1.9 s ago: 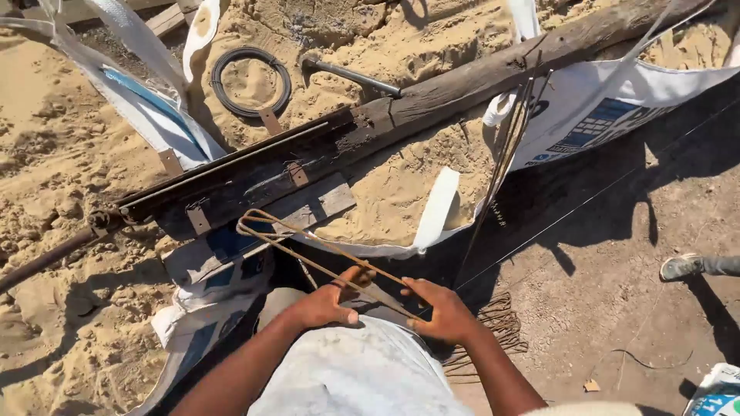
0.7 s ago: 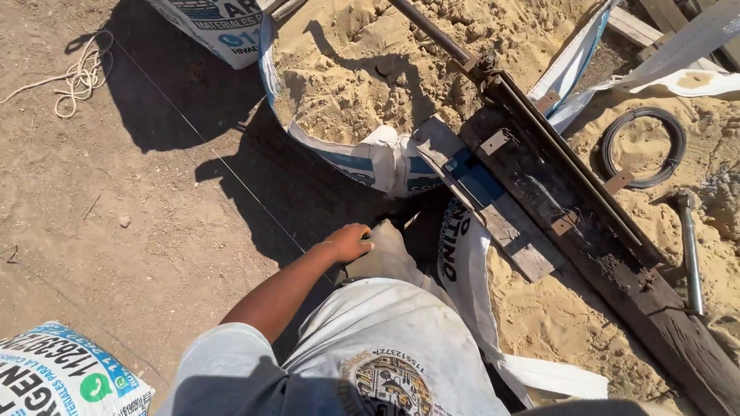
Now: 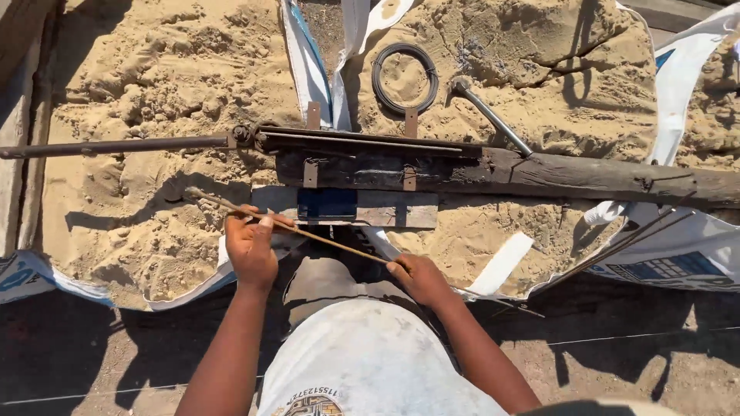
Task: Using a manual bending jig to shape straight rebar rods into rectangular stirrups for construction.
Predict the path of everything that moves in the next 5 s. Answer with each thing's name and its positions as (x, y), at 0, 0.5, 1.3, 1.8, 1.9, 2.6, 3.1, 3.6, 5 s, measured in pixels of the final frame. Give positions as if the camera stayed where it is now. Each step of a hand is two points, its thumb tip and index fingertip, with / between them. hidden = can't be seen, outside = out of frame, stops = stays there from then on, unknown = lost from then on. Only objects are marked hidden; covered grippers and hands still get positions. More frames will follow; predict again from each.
thin rebar rod: (341, 246) (391, 217) (412, 157) (429, 157) (418, 155) (456, 155) (448, 155) (415, 141) (425, 135)
steel bending jig lever: (116, 147) (116, 147) (116, 147) (116, 147) (116, 147) (116, 147) (116, 147) (116, 147) (176, 130)
left hand: (260, 219)/(250, 214) (145, 180)/(145, 174) (204, 137)/(185, 131) (203, 149)/(187, 146) (207, 147)/(192, 144) (238, 141)/(230, 138) (234, 138)/(241, 138) (232, 140)/(244, 146) (99, 96)/(104, 93)
right hand: (390, 267)/(395, 276) (421, 217)/(438, 222) (468, 161)/(476, 161) (467, 162)/(478, 160) (469, 162)/(482, 157) (479, 158)/(496, 153) (329, 154)/(338, 146) (333, 155)/(343, 152) (347, 152)/(341, 150)

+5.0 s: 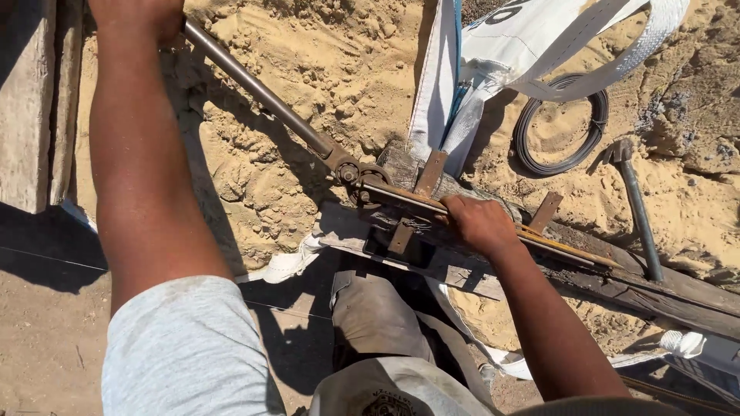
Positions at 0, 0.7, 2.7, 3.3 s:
thin rebar rod: (567, 257) (571, 271) outside (396, 289)
steel bending jig lever: (245, 79) (238, 259) (417, 101) (417, 101)
left hand: (154, 23)/(162, 19) (209, 271)/(198, 287) outside (316, 260)/(322, 253)
right hand: (455, 215)/(448, 206) (440, 216)/(449, 209) unknown

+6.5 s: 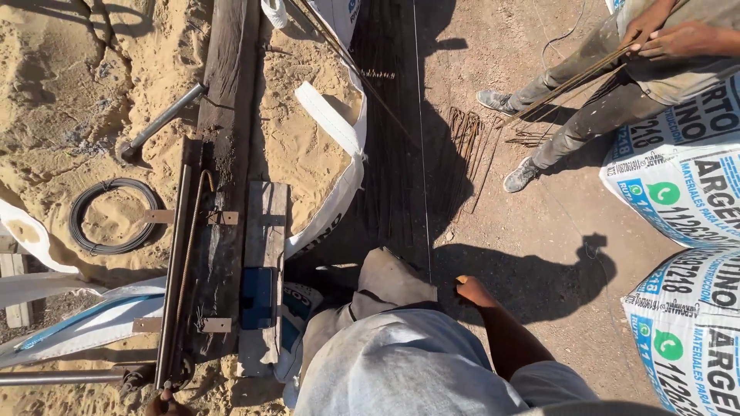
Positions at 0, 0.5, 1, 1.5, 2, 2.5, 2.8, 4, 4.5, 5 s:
thin rebar rod: hidden (173, 356) (168, 384) (174, 389) (170, 385) (162, 370) (164, 360) (171, 368) (174, 341) (185, 339)
right hand: (451, 286)/(454, 280) (447, 282)/(444, 278) (424, 265)/(424, 259) (327, 223)/(326, 217) (208, 175)/(216, 193) (205, 164)/(216, 183) (200, 164)/(215, 186) (200, 164)/(216, 188) (206, 161)/(215, 184) (203, 161)/(215, 181)

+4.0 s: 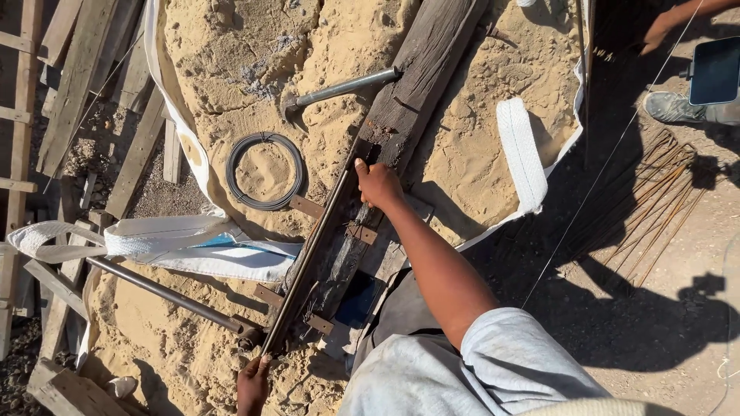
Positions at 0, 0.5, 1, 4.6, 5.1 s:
thin rebar rod: (271, 344) (279, 327) (286, 317) (267, 334) (269, 316)
steel bending jig lever: (160, 294) (160, 294) (160, 294) outside outside
right hand: (357, 160)/(362, 188) (362, 154)/(361, 178) (360, 153)/(363, 178) (346, 136)/(353, 165) (348, 131)/(352, 158)

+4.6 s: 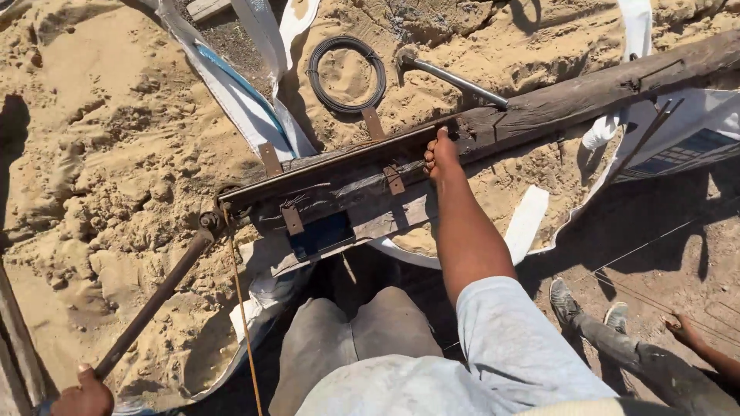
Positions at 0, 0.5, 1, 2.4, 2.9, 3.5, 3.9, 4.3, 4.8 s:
thin rebar rod: (225, 208) (231, 197) (231, 193) (402, 193) (342, 191) (245, 189) (234, 184) (232, 185) (239, 182)
steel bending jig lever: (139, 318) (164, 337) (168, 329) hidden hidden (185, 105) stops
left hand: (80, 357)/(78, 400) (119, 386)/(120, 410) (145, 375)/(122, 393) unknown
right hand: (444, 127)/(434, 148) (447, 125)/(431, 144) (449, 124)/(433, 142) (425, 191)/(409, 204) (442, 287)/(418, 304) (366, 351)/(361, 360) (335, 378)/(321, 380) (337, 362)/(322, 373) (330, 361)/(319, 380)

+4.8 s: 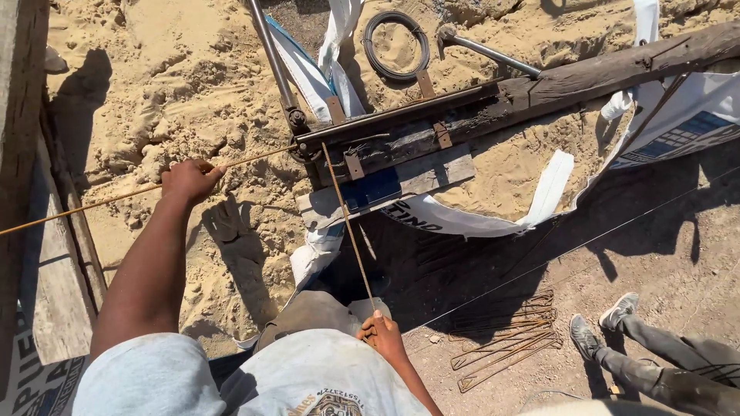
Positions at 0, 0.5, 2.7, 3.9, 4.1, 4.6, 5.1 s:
thin rebar rod: (296, 146) (296, 153) (302, 181) (341, 239) (348, 239) (353, 255) (326, 268)
steel bending jig lever: (269, 49) (269, 49) (163, 156) (245, 279) (253, 288) (238, 318) (238, 318)
left hand: (227, 165)/(213, 170) (283, 156)/(283, 164) (83, 135)/(75, 165) (196, 311)/(190, 325) (211, 317)/(204, 329) (352, 351)/(325, 336) (335, 373)/(335, 377)
right hand: (376, 311)/(364, 330) (375, 313)/(363, 334) (403, 317)/(396, 344) (382, 300)/(375, 315) (381, 302)/(374, 315) (382, 314)/(378, 313) (339, 346)/(334, 342)

